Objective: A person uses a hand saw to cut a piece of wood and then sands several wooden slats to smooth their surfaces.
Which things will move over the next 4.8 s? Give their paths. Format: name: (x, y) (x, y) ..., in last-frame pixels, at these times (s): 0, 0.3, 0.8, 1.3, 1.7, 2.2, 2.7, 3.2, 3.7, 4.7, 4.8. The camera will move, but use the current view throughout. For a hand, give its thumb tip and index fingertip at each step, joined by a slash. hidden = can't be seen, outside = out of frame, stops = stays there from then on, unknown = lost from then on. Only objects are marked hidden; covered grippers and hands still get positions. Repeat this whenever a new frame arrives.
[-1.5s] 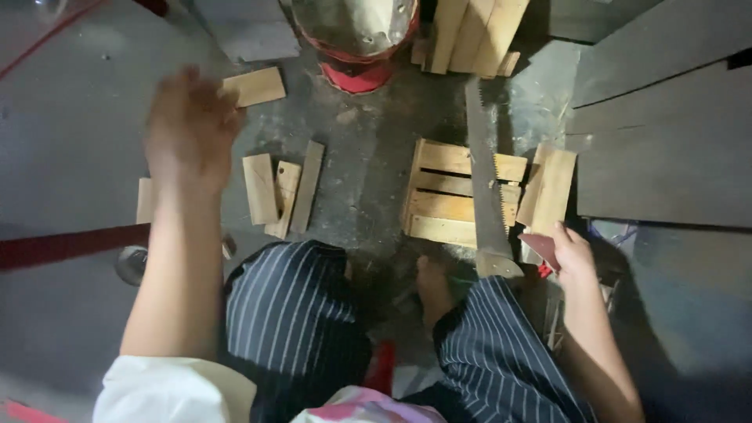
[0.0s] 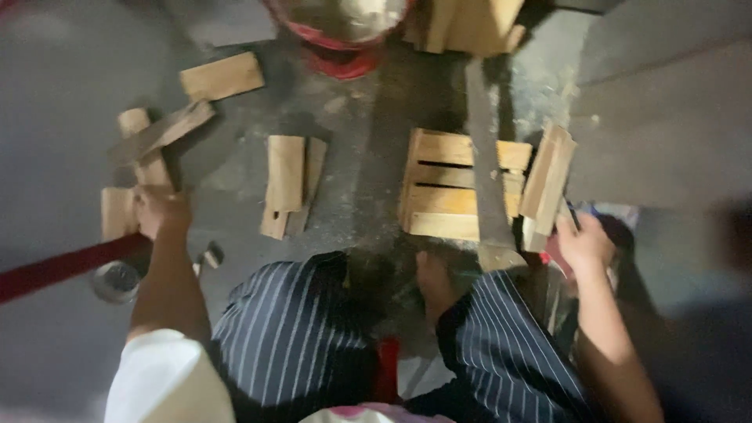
smooth pale wooden slat: (146, 153) (152, 169) (142, 203) (471, 180) (487, 163) (481, 182) (478, 177) (476, 180) (467, 188) (468, 209) (464, 222)
rough wooden slat with jagged end: (550, 179) (554, 172) (547, 167) (580, 144) (514, 178) (508, 187) (504, 188) (503, 188) (585, 157) (598, 190) (598, 190)
maroon sandpaper piece: (558, 253) (538, 239) (528, 227) (553, 263) (508, 282) (506, 283) (505, 282) (500, 279) (561, 235) (464, 192) (492, 174)
dark tapered wood scrap: (162, 133) (153, 141) (216, 153) stops
left hand: (177, 189)/(136, 189) (172, 220)/(170, 219) (233, 263)/(263, 242) (435, 249)/(452, 204) (447, 252)/(460, 209) (451, 257)/(464, 217) (452, 255)/(465, 216) (454, 255)/(465, 215) (430, 237)/(449, 209) (420, 226)/(447, 229) (425, 229)/(448, 234)
right hand: (564, 217)/(574, 219) (538, 204)/(561, 203) (528, 207)/(552, 210) (550, 217)/(548, 196) (489, 248)/(486, 229) (485, 247)/(487, 240) (481, 245)/(486, 241) (476, 243)/(488, 241) (554, 204)/(559, 199) (462, 217)/(448, 212) (475, 202)/(467, 196)

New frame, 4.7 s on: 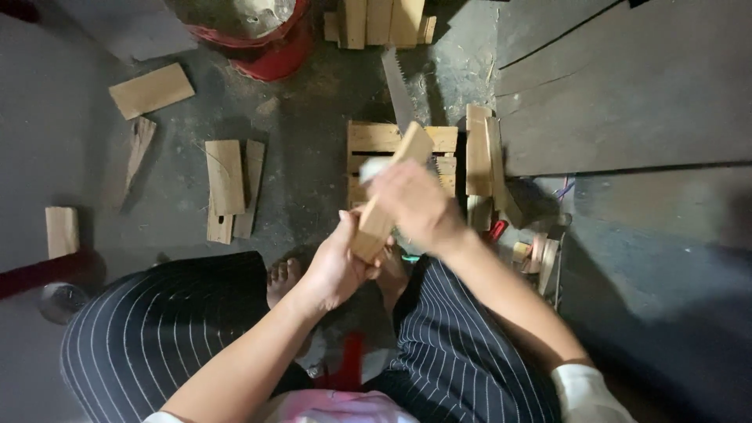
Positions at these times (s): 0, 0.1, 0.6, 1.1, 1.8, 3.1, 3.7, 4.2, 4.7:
maroon sandpaper piece: (376, 173) (401, 154) (391, 167) (455, 163) (369, 216) (457, 152) (444, 144) (359, 206) (410, 139)
left hand: (346, 212)/(376, 213) (351, 214)/(379, 218) (349, 212)/(376, 217) (380, 231)/(385, 221) (352, 213)/(369, 203) (356, 216)/(379, 202) (358, 221)/(383, 206) (313, 211)/(378, 204) (338, 233)/(380, 218)
right hand: (378, 197)/(363, 194) (390, 183)/(380, 177) (388, 188)/(381, 183) (470, 162)/(484, 137) (377, 230)/(367, 227) (475, 171)/(468, 157) (451, 174)/(443, 159) (361, 218)/(345, 213) (394, 184)/(385, 173)

